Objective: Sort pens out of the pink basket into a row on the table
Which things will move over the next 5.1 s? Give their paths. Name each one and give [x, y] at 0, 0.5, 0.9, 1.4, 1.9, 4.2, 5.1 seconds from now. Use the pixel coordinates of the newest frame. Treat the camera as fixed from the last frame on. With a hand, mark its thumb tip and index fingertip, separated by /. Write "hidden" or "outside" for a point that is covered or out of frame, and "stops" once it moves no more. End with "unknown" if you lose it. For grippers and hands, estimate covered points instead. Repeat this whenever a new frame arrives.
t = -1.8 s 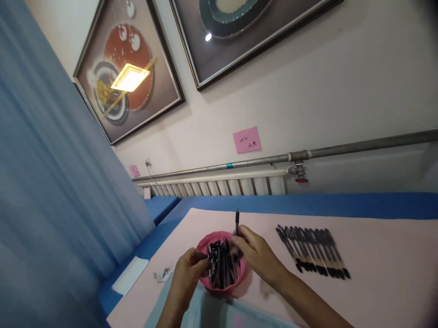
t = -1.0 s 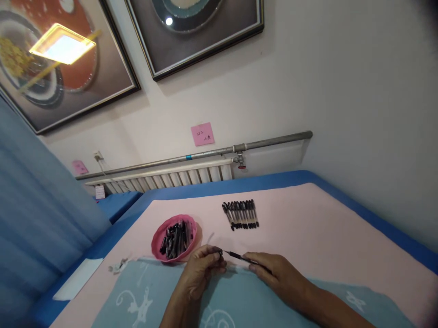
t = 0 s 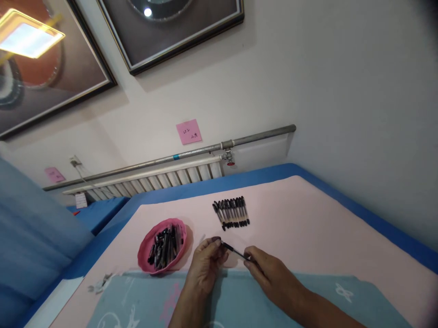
left hand: [221, 240]/[218, 240] [225, 238]/[222, 240] [222, 239]/[219, 240] [221, 239]/[218, 240] [221, 239]/[217, 241] [159, 235]/[157, 237] [204, 244]/[202, 247]
right hand: [246, 259]/[245, 264] [248, 259]/[247, 255] [248, 262]/[246, 258] [247, 258]/[249, 265] [247, 262]/[246, 262] [243, 263]/[246, 270] [243, 255]/[243, 260]

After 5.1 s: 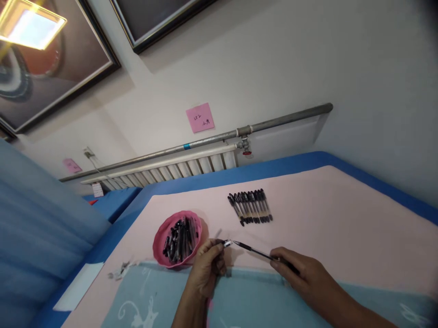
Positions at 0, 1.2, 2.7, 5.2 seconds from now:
black gel pen: [265, 256] [285, 201] [269, 204] [269, 204]
black pen cap: [220, 242] [271, 195] [265, 193] [265, 193]
left hand: [222, 243]/[219, 245] [232, 249]/[232, 246] [183, 239]/[187, 236] [161, 300]/[169, 300]
right hand: [271, 258]/[269, 264] [293, 203]/[287, 202] unknown

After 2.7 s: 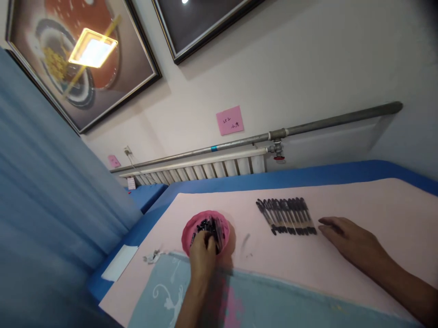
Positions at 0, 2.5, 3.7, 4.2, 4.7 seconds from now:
thin black ink refill: hidden [186, 278] [180, 295] [170, 285] [212, 233]
clear pen barrel: hidden [217, 217] [291, 285] [289, 292] [245, 255]
left hand: [213, 238]/[216, 236] [194, 291]/[199, 293] [185, 307]/[191, 311] [179, 294]/[184, 293] [221, 234]/[217, 234]

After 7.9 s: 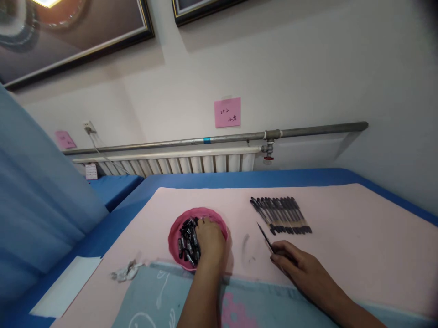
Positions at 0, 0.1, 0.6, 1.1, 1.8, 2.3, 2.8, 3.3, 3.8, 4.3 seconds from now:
thin black ink refill: [268, 242] [268, 242] [282, 235] [302, 235] [311, 244] [310, 244] [308, 244] [306, 243] [304, 241] [299, 239]
clear pen barrel: [275, 253] [274, 253] [286, 245] [299, 240] [304, 246] [303, 247] [301, 246] [300, 246] [299, 245] [294, 244]
small black pen end plug: hidden hidden [237, 226] [251, 236] [273, 257] [275, 260] [275, 259] [276, 259] [278, 259] hidden
left hand: [215, 227]/[217, 226] [216, 227]/[218, 227] [242, 228]/[239, 227] [257, 241]/[253, 237] [274, 253]/[267, 251] [277, 256]/[267, 254] [279, 256]/[270, 255] stops
right hand: [272, 253]/[271, 253] [272, 254]/[270, 253] [285, 241]/[281, 239] [294, 242]/[292, 241] [290, 246]/[289, 244] [289, 245]/[287, 250] [287, 246]/[283, 244] [284, 247]/[285, 253] [284, 245]/[280, 248] [283, 245]/[279, 246]

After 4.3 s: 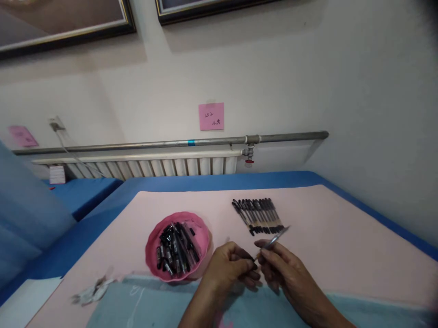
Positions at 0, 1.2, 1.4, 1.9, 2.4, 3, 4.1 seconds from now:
thin black ink refill: [275, 240] [276, 241] [274, 243] [239, 270] [240, 273] [244, 273] hidden
clear pen barrel: [270, 245] [271, 245] [269, 247] [244, 278] [244, 279] [247, 278] [246, 271]
small black pen end plug: hidden [253, 262] [252, 265] [266, 317] [265, 316] [264, 313] [257, 306]
black pen grip tip: hidden hidden hidden [214, 234] [220, 239] [230, 244] [237, 243]
left hand: [258, 260]/[249, 258] [188, 242]/[193, 238] [193, 234]/[195, 230] [215, 231]/[211, 232] [219, 235]/[217, 234] [232, 242]/[230, 242] [232, 243]/[233, 242]
right hand: [261, 247]/[258, 247] [260, 245]/[260, 256] [258, 250]/[258, 259] [242, 282]/[248, 297] [242, 282]/[250, 297] [242, 277]/[247, 291] [240, 270]/[249, 285]

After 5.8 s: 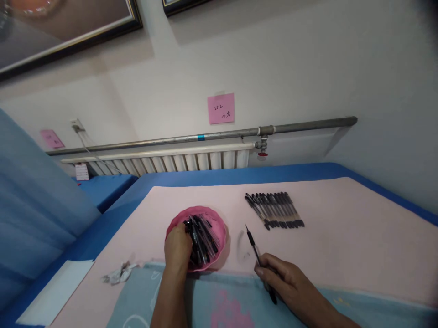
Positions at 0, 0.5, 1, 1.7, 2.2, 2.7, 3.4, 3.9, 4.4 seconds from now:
black pen grip tip: [250, 238] [249, 237] [249, 238] [248, 238] [248, 239] [246, 244] [241, 248] stops
black pen cap: hidden hidden hidden hidden hidden [222, 227] [232, 234] [234, 235] [237, 239]
left hand: [184, 232]/[189, 230] [187, 233]/[188, 233] [198, 230]/[198, 227] [199, 228]/[199, 226] [202, 221]/[204, 221] [228, 227]/[227, 227] [236, 234]/[235, 230] [238, 236]/[237, 233] [239, 236]/[237, 236]
right hand: [256, 265]/[267, 278] [255, 266]/[265, 278] [254, 267]/[266, 279] [254, 267]/[264, 279] [253, 266]/[264, 278] [253, 273]/[262, 284] [252, 276]/[260, 287] [253, 275]/[257, 283] [254, 269]/[250, 271]

